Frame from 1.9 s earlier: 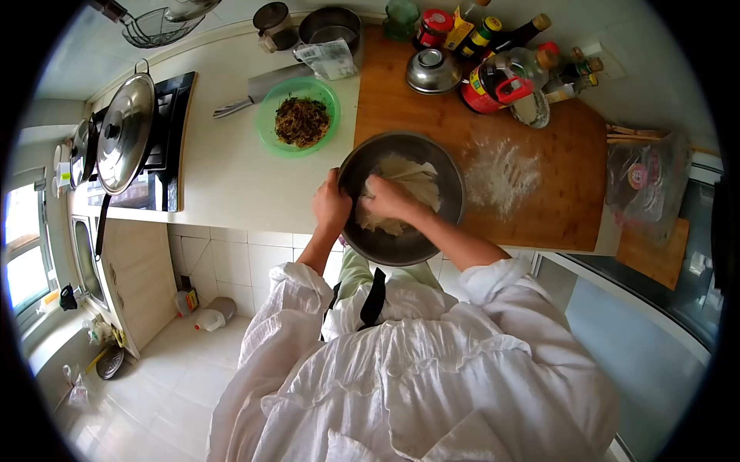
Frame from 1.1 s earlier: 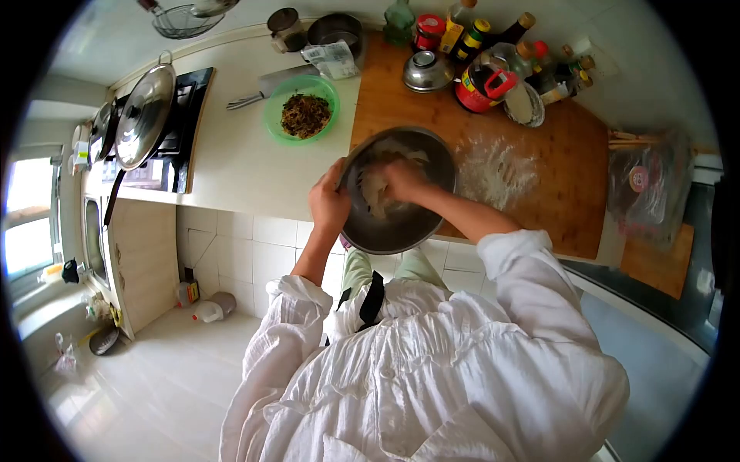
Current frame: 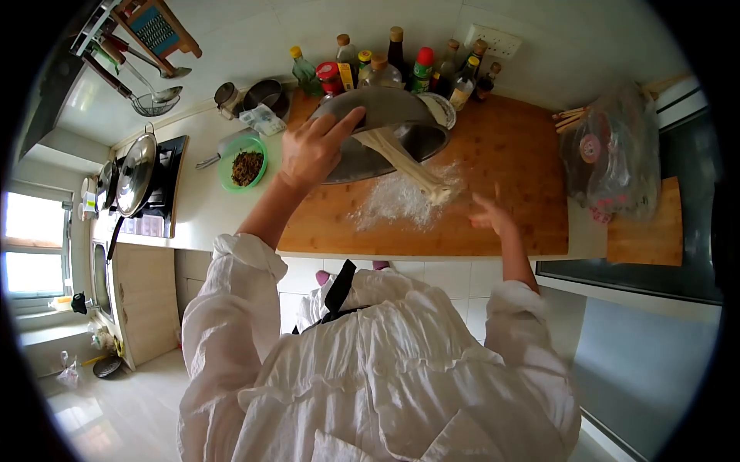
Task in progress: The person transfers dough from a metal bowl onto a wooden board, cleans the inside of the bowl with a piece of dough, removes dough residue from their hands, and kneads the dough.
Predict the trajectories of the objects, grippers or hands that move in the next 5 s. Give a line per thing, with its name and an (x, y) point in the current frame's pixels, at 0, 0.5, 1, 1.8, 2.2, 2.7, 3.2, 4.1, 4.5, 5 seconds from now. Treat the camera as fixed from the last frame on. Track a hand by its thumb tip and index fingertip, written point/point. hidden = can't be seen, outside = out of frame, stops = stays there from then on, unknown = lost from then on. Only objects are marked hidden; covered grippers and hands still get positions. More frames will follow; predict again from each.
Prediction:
large metal mixing bowl: (376, 133) (404, 125) (409, 135) (314, 171) (310, 193) (293, 192) (299, 203) stops
large lump of dough: (414, 171) (415, 177) (409, 185) (430, 179) (435, 177) (416, 164) (399, 168) (428, 185) (425, 182) (420, 181)
small piece of dough: hidden hidden hidden (311, 163) (300, 180) (294, 187) (306, 198) stops
left hand: (330, 137)/(362, 109) (384, 153)/(387, 151) (381, 143)/(402, 119) (271, 198)/(275, 164) (262, 216)/(261, 184) (257, 225)/(247, 210) (268, 238)/(261, 232) (427, 168)/(426, 172) (414, 185)/(408, 175) (413, 167)/(404, 142)
right hand: (474, 193)/(476, 183) (410, 108)/(403, 102) (394, 159)/(386, 142) (465, 197)/(460, 171) (469, 184)/(440, 149) (457, 174)/(410, 147) (443, 176)/(400, 111) (457, 175)/(433, 141) (471, 156)/(473, 131) (445, 205)/(429, 184)

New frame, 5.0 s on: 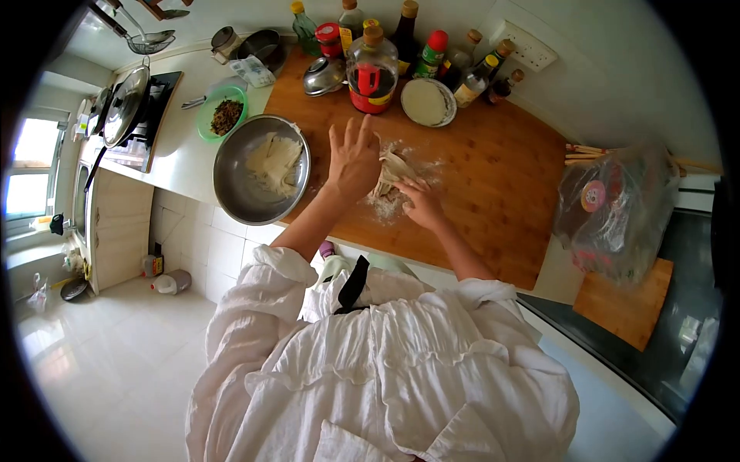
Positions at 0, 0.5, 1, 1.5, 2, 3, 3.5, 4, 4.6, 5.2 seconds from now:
small piece of dough: (274, 163) (274, 163) (274, 163) (274, 163) (274, 163) (271, 172) (266, 167) (281, 165) (276, 161) (261, 154)
left hand: (378, 163)/(376, 133) (375, 193)/(369, 163) (351, 197)/(343, 171) (386, 178)/(387, 156) (240, 180)/(233, 166) (220, 172)/(214, 143) (221, 175)/(212, 146) (225, 176)/(217, 148) (221, 170)/(204, 151) (224, 176)/(223, 155)
right hand: (411, 207)/(400, 180) (437, 141)/(439, 122) (425, 109)/(424, 101) (416, 146)/(415, 142) (272, 165)/(273, 165) (256, 150)/(262, 146) (258, 161)/(260, 159) (253, 198)/(251, 194) (275, 149)/(283, 146) (252, 123)/(257, 122)

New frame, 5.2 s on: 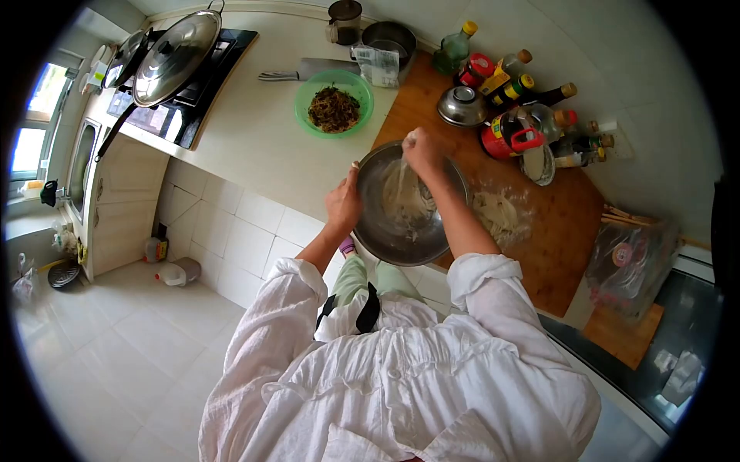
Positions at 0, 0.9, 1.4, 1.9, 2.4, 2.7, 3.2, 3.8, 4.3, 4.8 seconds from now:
small piece of dough: (405, 176) (413, 183) (388, 179) (412, 193) (170, 122) (69, 149) (58, 136) (66, 123) (67, 118) (70, 117)
left hand: (353, 189)/(356, 163) (350, 200)/(337, 176) (310, 184)/(310, 171) (270, 153)/(285, 145) (113, 139)/(124, 125) (69, 146)/(76, 133) (69, 130)/(71, 121) (132, 110)/(130, 94) (131, 103)/(133, 95) (132, 103)/(133, 96)
right hand: (407, 139)/(410, 139) (417, 186)/(422, 183) (382, 180)/(383, 176) (427, 185)/(415, 196) (120, 145)/(154, 138) (46, 160)/(61, 151) (44, 136)/(54, 134) (55, 120)/(62, 121) (59, 117)/(64, 118) (63, 117)/(68, 117)

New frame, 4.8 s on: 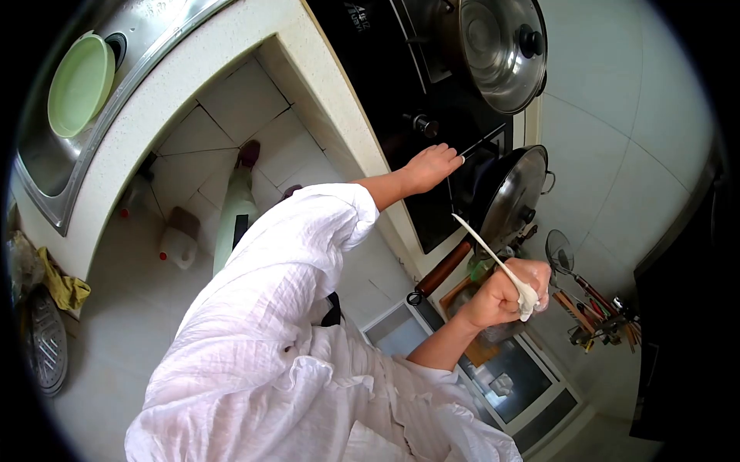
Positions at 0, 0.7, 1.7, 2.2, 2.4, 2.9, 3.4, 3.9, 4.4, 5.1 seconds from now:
small piece of dough: (526, 299) (524, 296) (522, 328) (489, 390) (476, 399) (482, 375) (482, 316) (465, 300) stops
left hand: (446, 167)/(458, 161) (446, 167)/(458, 162) (451, 188)/(469, 151) (523, 336)/(534, 320) (492, 355)/(490, 351) (482, 355)/(477, 357) (483, 313)/(487, 308) (480, 294)/(491, 291) stops
right hand: (545, 307)/(532, 300) (542, 303)/(530, 298) (542, 335)/(530, 327) (497, 397)/(492, 388) (482, 405)/(477, 399) (486, 377)/(482, 378) (479, 319)/(482, 316) (465, 302)/(465, 302) (470, 301)/(462, 304) (467, 297)/(465, 296)

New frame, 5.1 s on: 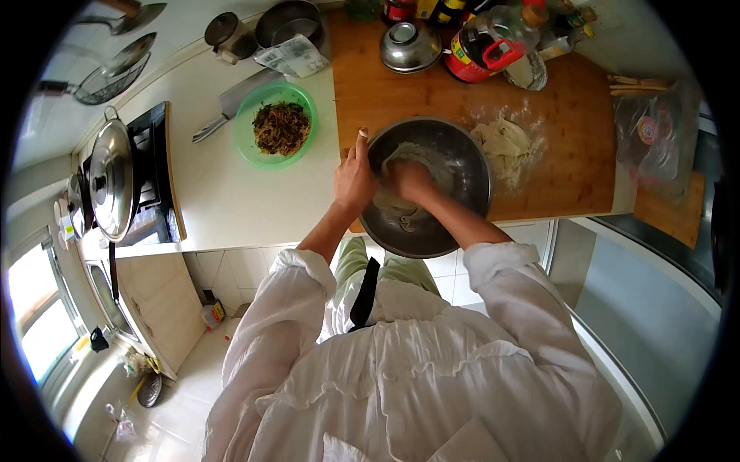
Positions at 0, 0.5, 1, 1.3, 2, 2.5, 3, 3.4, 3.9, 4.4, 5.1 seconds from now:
large metal mixing bowl: (423, 187) (404, 182) (406, 188) (407, 188) (406, 184) (405, 185) (403, 176) (401, 177) (400, 175) stops
small piece of dough: (395, 182) (408, 194) (396, 192) (390, 187) (398, 200) (385, 195) (382, 180) (382, 189) (416, 210) (532, 150) hidden
left hand: (366, 164)/(358, 127) (340, 183)/(329, 148) (339, 181)/(324, 152) (340, 182)/(327, 151) (347, 190)/(329, 155) (342, 185)/(330, 155) (340, 179)/(325, 148) (342, 177)/(322, 144) (347, 182)/(321, 150) (346, 180)/(322, 152) (343, 185)/(322, 159)
right hand: (384, 177)/(395, 175) (431, 186)/(437, 186) (414, 184)/(417, 183) (395, 180)/(398, 177) (435, 206)/(437, 205) (387, 200)/(387, 200) (386, 178)/(377, 172) (390, 191)/(380, 167) (423, 214)/(413, 207) (529, 166)/(528, 140) (455, 194)/(459, 161)

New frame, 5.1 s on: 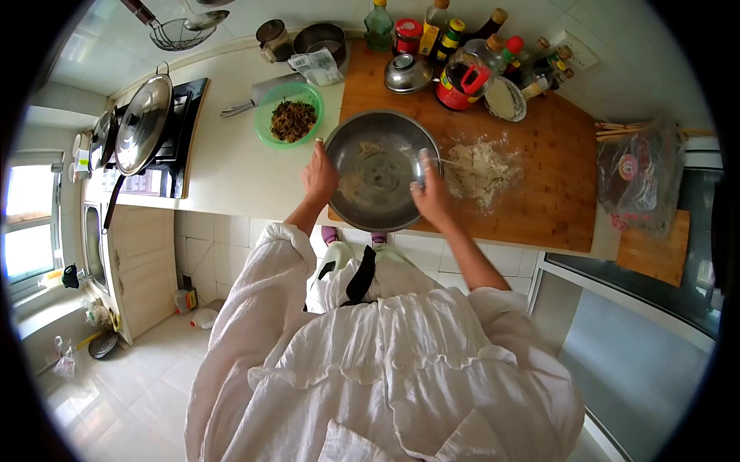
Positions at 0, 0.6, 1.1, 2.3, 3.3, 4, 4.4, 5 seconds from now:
large metal mixing bowl: (380, 171) (381, 168) (379, 168) (386, 174) (393, 178) (393, 177) (394, 180) (378, 178)
left hand: (329, 166)/(318, 141) (329, 173)/(319, 145) (330, 172)/(319, 145) (338, 177)/(315, 151) (345, 156)/(340, 126) (343, 161)/(337, 128) (341, 159)/(339, 131) (330, 187)/(299, 170)
right hand: (419, 182)/(424, 152) (375, 172)/(393, 151) (372, 176)/(369, 160) (360, 189)/(361, 173) (390, 167)/(388, 146) (379, 201)/(378, 185) (364, 199)/(366, 186) (363, 198)/(363, 184)

